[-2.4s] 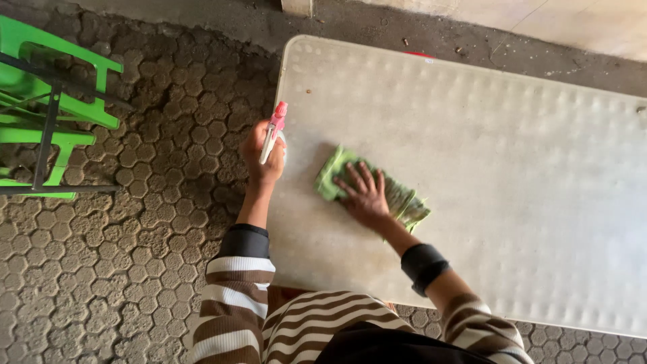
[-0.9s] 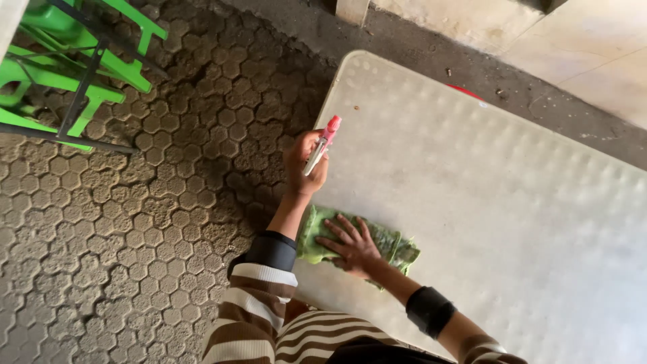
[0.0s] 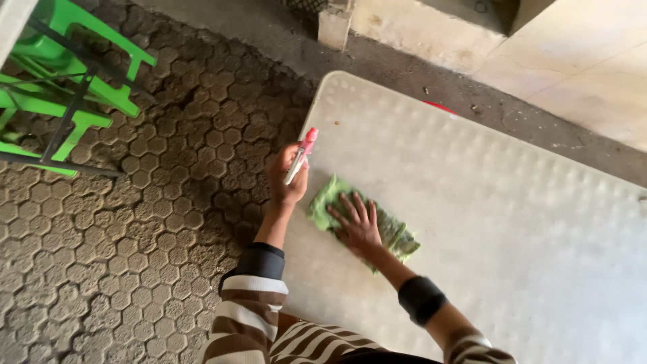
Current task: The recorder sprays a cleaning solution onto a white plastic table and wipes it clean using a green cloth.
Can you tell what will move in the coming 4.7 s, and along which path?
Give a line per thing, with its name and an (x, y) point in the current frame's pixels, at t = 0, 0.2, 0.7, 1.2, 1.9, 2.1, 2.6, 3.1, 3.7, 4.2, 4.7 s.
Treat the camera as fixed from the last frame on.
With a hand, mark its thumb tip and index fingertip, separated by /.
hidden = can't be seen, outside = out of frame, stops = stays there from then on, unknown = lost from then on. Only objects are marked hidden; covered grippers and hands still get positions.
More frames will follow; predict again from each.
green cloth: (362, 223) (381, 249) (430, 160) (383, 202) (381, 141) (385, 125) (374, 209) (381, 252) (413, 193) (383, 271) (442, 246)
white spray bottle with pink nozzle: (299, 163) (298, 165) (304, 167) (302, 163) (311, 166) (312, 166) (318, 166) (320, 166) (321, 155) (330, 168) (338, 171)
left hand: (301, 157)/(300, 145) (299, 161)/(302, 149) (305, 164)/(309, 151) (302, 159)/(304, 148) (315, 160)/(316, 146) (318, 161)/(319, 147) (319, 163)/(321, 150) (323, 163)/(324, 148) (322, 158)/(323, 142) (331, 167)/(337, 151) (340, 167)/(344, 154)
right hand: (333, 233)/(328, 207) (356, 262)/(345, 237) (403, 154)/(407, 132) (350, 206)/(351, 181) (352, 140)/(351, 117) (358, 119)/(362, 97) (345, 212)/(346, 188) (353, 257)/(349, 232) (388, 183)/(398, 162) (352, 269)/(357, 247) (423, 227)/(437, 210)

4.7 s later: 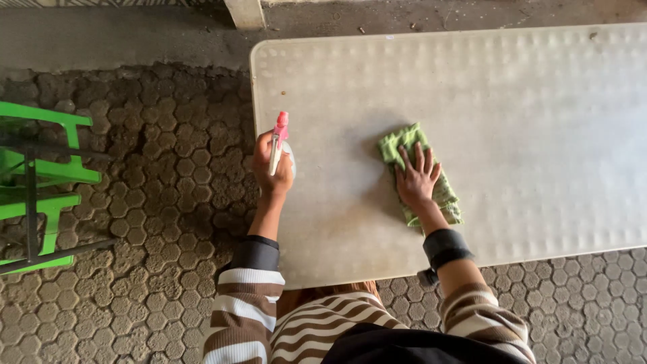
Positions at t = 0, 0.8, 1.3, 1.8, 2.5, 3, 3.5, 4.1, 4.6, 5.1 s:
green cloth: (419, 177) (359, 225) (436, 203) (365, 205) (444, 223) (432, 187) (433, 239) (436, 134) (417, 224) (415, 148)
white spray bottle with pink nozzle: (280, 152) (277, 147) (280, 145) (282, 144) (287, 151) (316, 171) (335, 155) stops
left hand: (280, 147)/(277, 133) (275, 142)/(273, 128) (278, 141)/(277, 126) (280, 143)/(279, 125) (285, 151)/(285, 131) (317, 171)/(316, 156) (333, 154)/(331, 139) (329, 160)/(328, 141) (328, 157)/(325, 140) (328, 155)/(323, 138)
right hand: (394, 168)/(399, 147) (330, 240)/(323, 217) (410, 192)/(415, 173) (333, 209)/(336, 184) (415, 222)/(416, 202) (402, 189)/(405, 166) (408, 263)/(395, 241) (409, 139)/(406, 117) (398, 251)/(382, 230) (388, 168)/(380, 145)

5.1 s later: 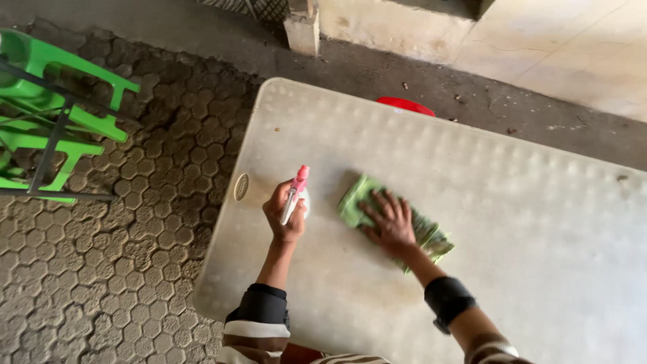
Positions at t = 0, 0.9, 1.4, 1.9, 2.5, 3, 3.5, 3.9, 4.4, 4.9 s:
green cloth: (394, 220) (374, 268) (392, 191) (397, 163) (368, 254) (388, 158) (382, 178) (377, 262) (406, 188) (416, 158)
white spray bottle with pink nozzle: (297, 199) (299, 198) (299, 199) (302, 195) (303, 196) (311, 197) stops
left hand: (296, 199)/(296, 182) (298, 199)/(300, 181) (299, 192)/(300, 180) (301, 194)/(302, 178) (304, 191)/(302, 180) (314, 191)/(314, 179) (305, 195)/(307, 176) (303, 193)/(302, 178) (304, 195)/(305, 179) (308, 190)/(308, 178)
right hand: (362, 230)/(360, 204) (344, 281)/(340, 254) (367, 194)/(365, 171) (371, 161)/(375, 138) (339, 263)/(334, 238) (361, 157)/(363, 135) (355, 178)/(360, 155) (349, 271)/(348, 244) (379, 191)/(380, 167) (388, 153)/(395, 130)

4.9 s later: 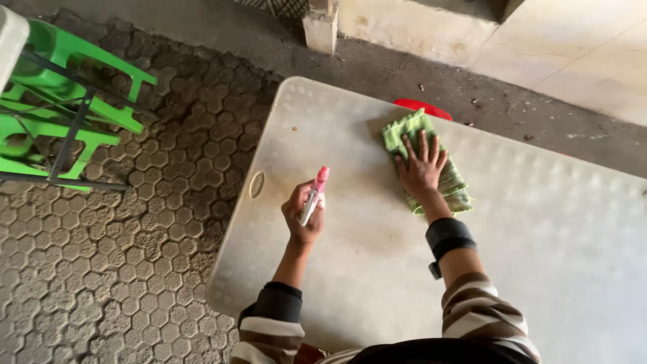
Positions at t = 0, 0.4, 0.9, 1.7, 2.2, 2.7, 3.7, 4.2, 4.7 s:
green cloth: (426, 163) (403, 251) (426, 234) (423, 230) (413, 312) (413, 317) (418, 204) (392, 231) (344, 279)
white spray bottle with pink nozzle: (314, 199) (313, 199) (314, 199) (315, 198) (310, 236) (292, 313) (269, 324) (246, 317) (222, 286)
left hand: (313, 194)/(314, 182) (311, 198)/(312, 183) (312, 198)/(312, 181) (315, 198)/(316, 174) (315, 232)/(303, 200) (311, 262)/(316, 271) (285, 282)/(295, 274) (250, 273)/(262, 258) (206, 255)/(230, 233)
right hand: (397, 157)/(405, 134) (371, 253)/(375, 228) (398, 234)/(400, 210) (396, 226)/(400, 203) (383, 317)/(381, 292) (384, 320)/(381, 295) (395, 196)/(397, 173) (368, 231)/(368, 207) (319, 299)/(306, 275)

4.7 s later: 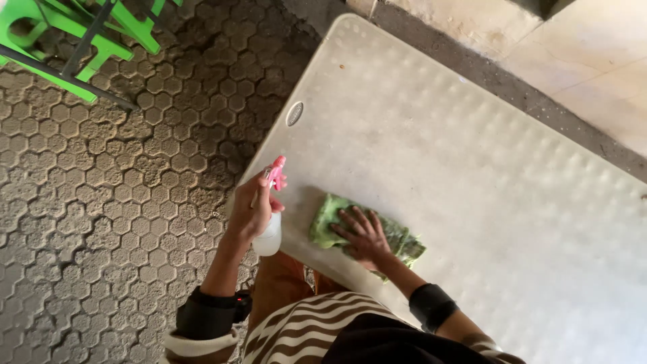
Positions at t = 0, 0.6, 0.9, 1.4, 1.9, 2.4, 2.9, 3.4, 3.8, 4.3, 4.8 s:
green cloth: (365, 233) (376, 198) (333, 233) (377, 147) (321, 203) (344, 183) (343, 157) (349, 238) (389, 170) (365, 200) (436, 175)
white spray bottle with pink nozzle: (268, 209) (259, 181) (256, 168) (253, 160) (253, 155) (254, 153) (263, 154) (287, 150) (294, 155) (292, 148) (295, 149)
left hand: (262, 174)/(279, 162) (255, 150)/(275, 143) (255, 136)/(277, 130) (258, 139)/(275, 130) (258, 132)/(275, 125) (258, 135)/(274, 129) (267, 140)/(281, 138) (286, 137)/(301, 134) (296, 145)/(305, 135) (293, 141)/(300, 129) (299, 145)/(300, 130)
right hand: (337, 248)/(329, 223) (346, 203)/(349, 179) (304, 248)/(297, 225) (354, 143)/(356, 120) (285, 220)/(281, 192) (314, 195)/(309, 166) (315, 160)/(316, 135) (320, 258)/(311, 232) (364, 171)/(364, 149) (339, 208)/(336, 183) (414, 172)/(417, 149)

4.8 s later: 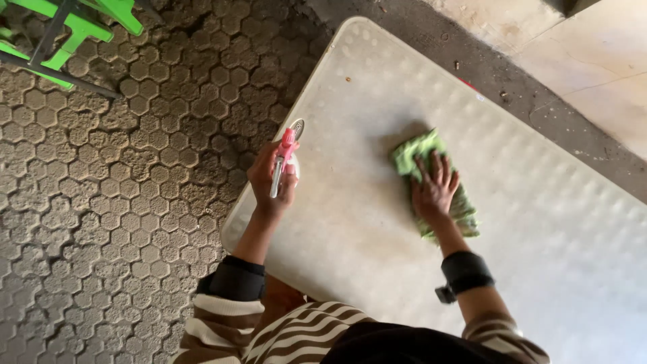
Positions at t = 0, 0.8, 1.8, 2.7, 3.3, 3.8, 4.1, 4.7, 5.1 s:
green cloth: (435, 185) (398, 183) (433, 115) (410, 125) (391, 123) (386, 124) (411, 80) (350, 137) (364, 82)
white spray bottle with pink nozzle: (285, 165) (282, 161) (287, 160) (290, 163) (297, 162) (297, 158) (304, 153) (309, 141) (309, 138)
left hand: (290, 161)/(291, 143) (291, 155)/(290, 143) (294, 157)/(292, 136) (296, 160)/(296, 140) (307, 159)/(303, 139) (308, 157)/(308, 137) (317, 157)/(314, 133) (317, 141)/(319, 120) (315, 140)/(321, 120)
right hand: (413, 179)/(417, 156) (373, 179)/(381, 157) (411, 101)/(423, 79) (385, 125)/(387, 99) (363, 124)/(368, 98) (361, 129)/(359, 101) (388, 71)/(392, 49) (324, 145)/(316, 119) (334, 83)/(336, 56)

